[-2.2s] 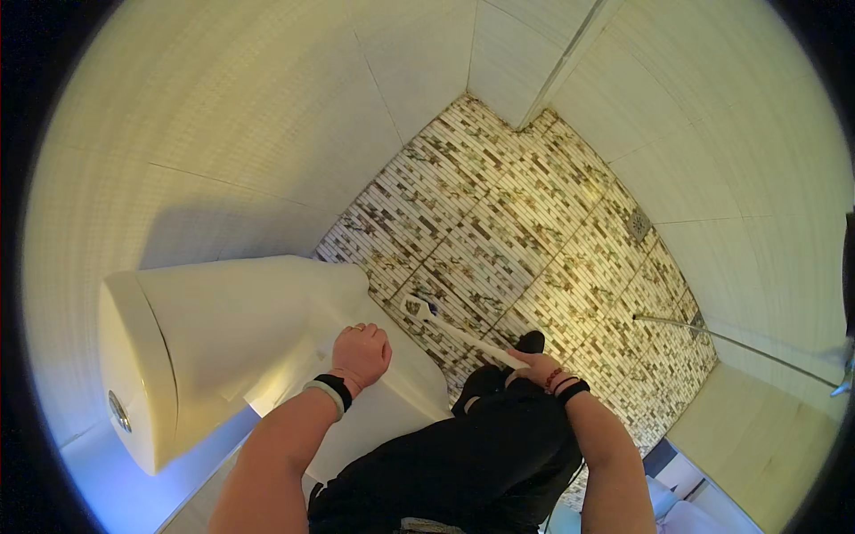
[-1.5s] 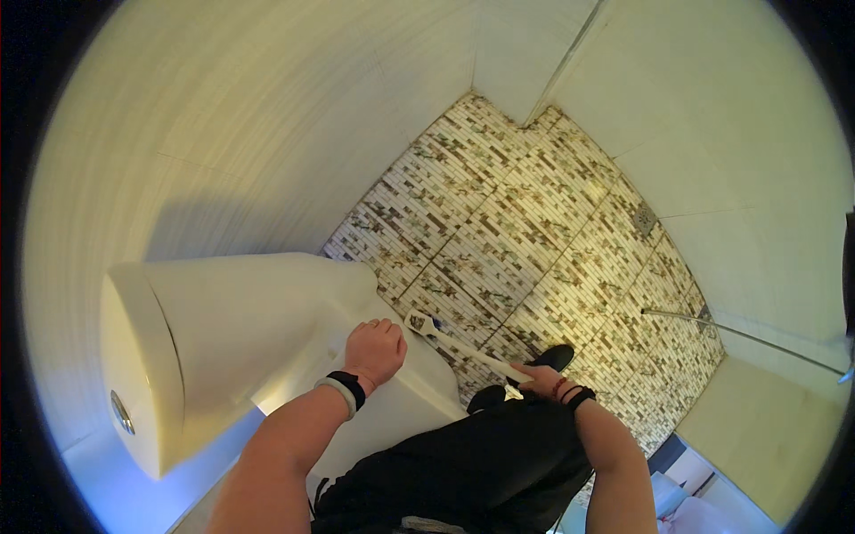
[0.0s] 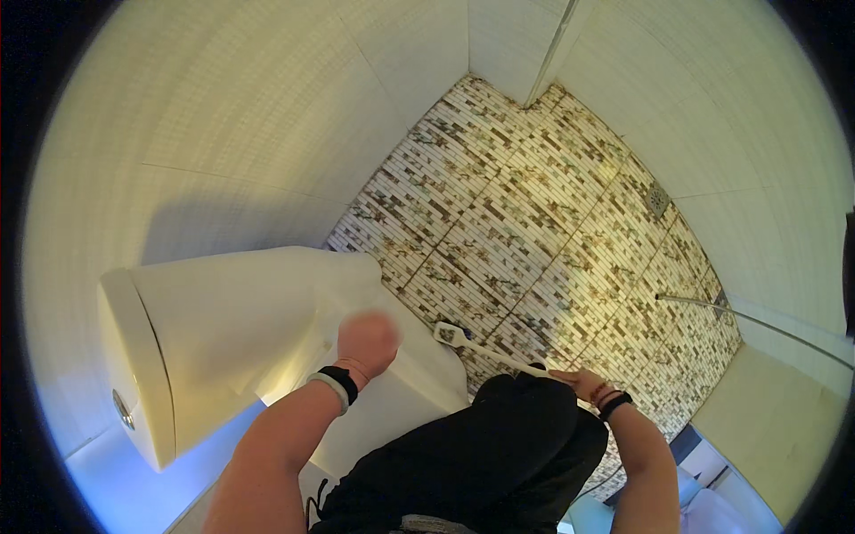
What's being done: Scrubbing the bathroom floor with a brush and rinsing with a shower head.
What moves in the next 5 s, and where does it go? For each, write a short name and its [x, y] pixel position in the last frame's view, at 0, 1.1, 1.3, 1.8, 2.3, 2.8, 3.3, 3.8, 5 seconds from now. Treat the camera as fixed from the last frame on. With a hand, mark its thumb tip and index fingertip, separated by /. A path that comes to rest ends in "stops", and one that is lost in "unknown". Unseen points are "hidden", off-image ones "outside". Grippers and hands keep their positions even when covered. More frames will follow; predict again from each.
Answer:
white long-handled scrub brush: [498, 356] [479, 325] [464, 313] [505, 324] [515, 321] [470, 290] [535, 328] [491, 288] [545, 326]
right hand: [560, 388]/[554, 371] [537, 356]/[531, 336] [526, 347]/[519, 323] [557, 365]/[553, 342] [574, 368]/[570, 343] [523, 330]/[521, 303] [586, 377]/[586, 352] [545, 333]/[542, 305] [591, 381]/[592, 349]

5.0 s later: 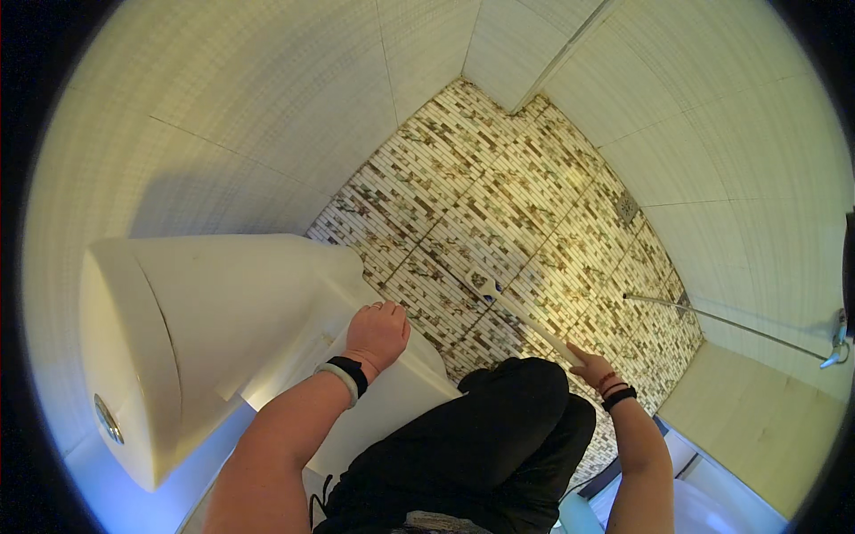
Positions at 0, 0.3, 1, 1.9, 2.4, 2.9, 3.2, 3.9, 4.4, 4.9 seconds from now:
white long-handled scrub brush: [528, 320] [498, 282] [522, 304] [515, 279] [519, 281] [499, 236] [513, 257] [514, 236] [523, 246] [541, 260]
right hand: [573, 371]/[572, 341] [543, 334]/[544, 305] [569, 358]/[569, 332] [558, 335]/[558, 307] [559, 340]/[560, 312] [532, 291]/[535, 263] [553, 318]/[555, 290] [547, 298]/[552, 269] [561, 308]/[563, 281] [576, 324]/[579, 298]

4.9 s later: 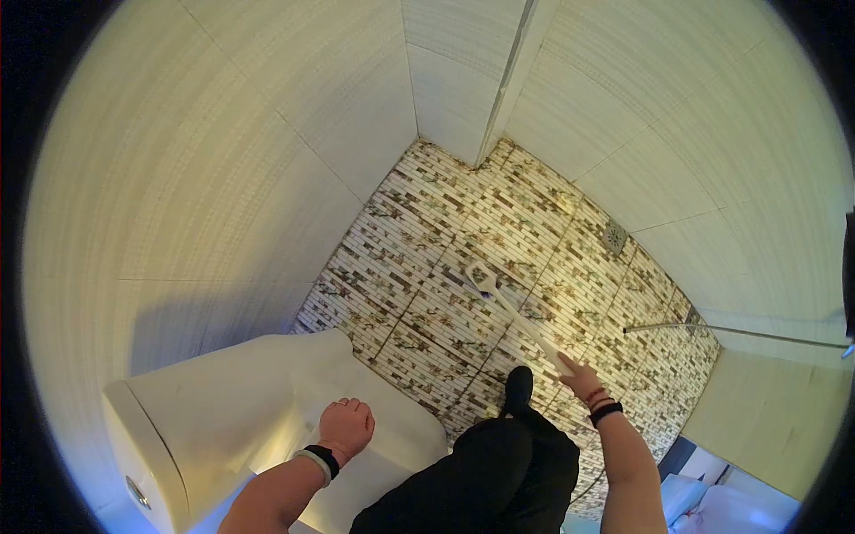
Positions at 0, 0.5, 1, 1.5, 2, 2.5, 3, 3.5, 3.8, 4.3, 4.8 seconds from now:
white long-handled scrub brush: [521, 320] [490, 274] [528, 325] [517, 279] [522, 297] [524, 310] [519, 276] [501, 323] [503, 275] [489, 312] [481, 270]
right hand: [564, 380]/[566, 352] [525, 332]/[529, 305] [562, 390]/[567, 364] [537, 343]/[547, 319] [544, 360]/[554, 334] [534, 370]/[548, 342] [528, 330]/[540, 306] [524, 380]/[534, 352] [517, 330]/[530, 304] [513, 374]/[521, 344] [500, 330]/[509, 301]

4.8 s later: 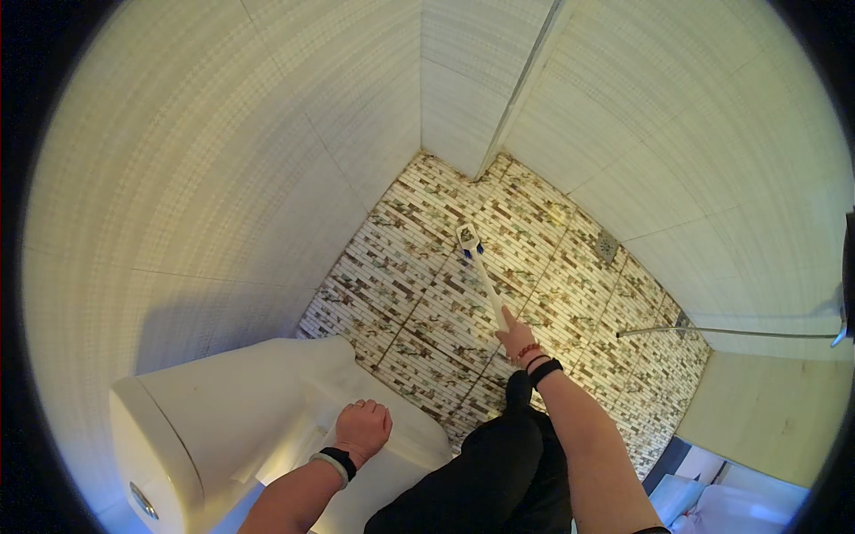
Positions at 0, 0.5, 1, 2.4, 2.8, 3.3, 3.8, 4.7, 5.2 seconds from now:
white long-handled scrub brush: [484, 276] [476, 296] [484, 279] [530, 263] [532, 318] [544, 258] [530, 305] [532, 271] [521, 282]
right hand: [502, 333]/[510, 306] [505, 351]/[511, 323] [501, 337]/[510, 309] [534, 311]/[547, 290] [544, 371]/[556, 348] [548, 306]/[560, 285] [546, 357]/[556, 331] [548, 323]/[557, 297] [539, 336]/[547, 309]

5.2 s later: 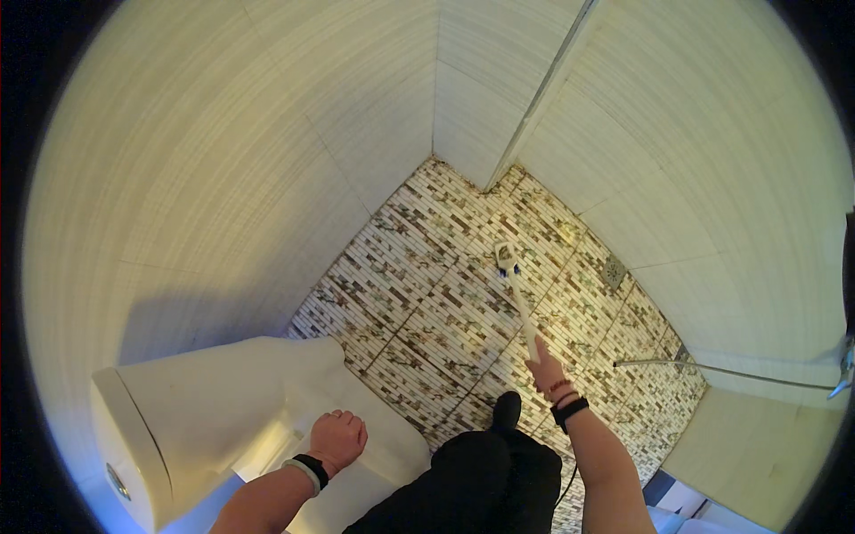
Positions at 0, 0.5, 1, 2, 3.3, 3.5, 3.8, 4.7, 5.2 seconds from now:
white long-handled scrub brush: [521, 303] [512, 251] [502, 294] [545, 272] [552, 282] [565, 242] [554, 248] [529, 257] [537, 226]
left hand: [368, 428]/[360, 431] [367, 428]/[360, 431] [369, 428]/[361, 431] [432, 403]/[428, 390] [505, 418]/[498, 408] [507, 419]/[501, 409] [504, 418]/[499, 408] [500, 418]/[494, 407] [497, 419]/[493, 409]
right hand: [534, 361]/[545, 334] [523, 303]/[533, 277] [521, 352]/[529, 322] [550, 322]/[562, 298] [555, 335]/[569, 309] [566, 290]/[576, 267] [552, 299]/[566, 274] [537, 316]/[548, 289] [549, 278]/[559, 257]

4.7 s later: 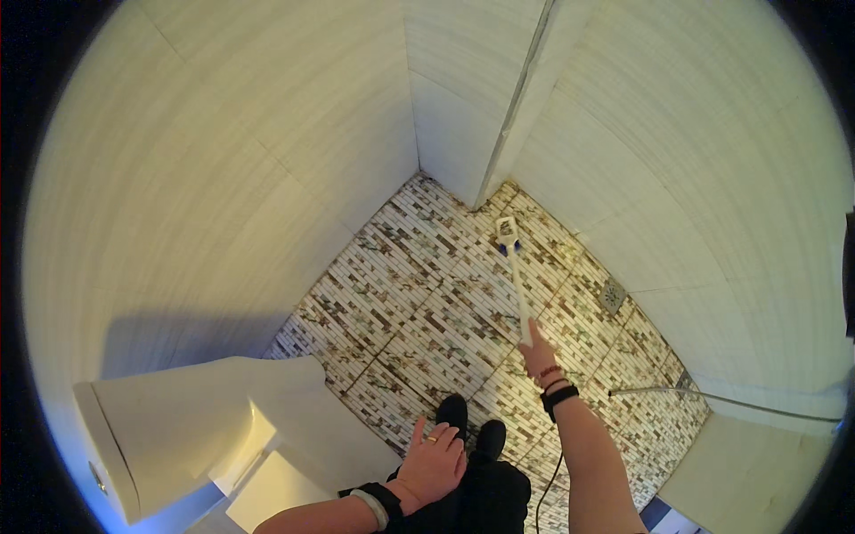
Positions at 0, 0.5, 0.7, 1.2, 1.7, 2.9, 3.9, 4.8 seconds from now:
white long-handled scrub brush: [517, 282] [527, 248] [562, 269] [561, 341] [570, 311] [542, 323] [565, 312] [557, 346]
right hand: [524, 345]/[537, 316] [538, 304]/[551, 282] [564, 326]/[579, 305] [549, 404]/[566, 385] [554, 368]/[572, 351] [534, 390]/[553, 368] [554, 371]/[572, 352] [549, 402]/[567, 383]

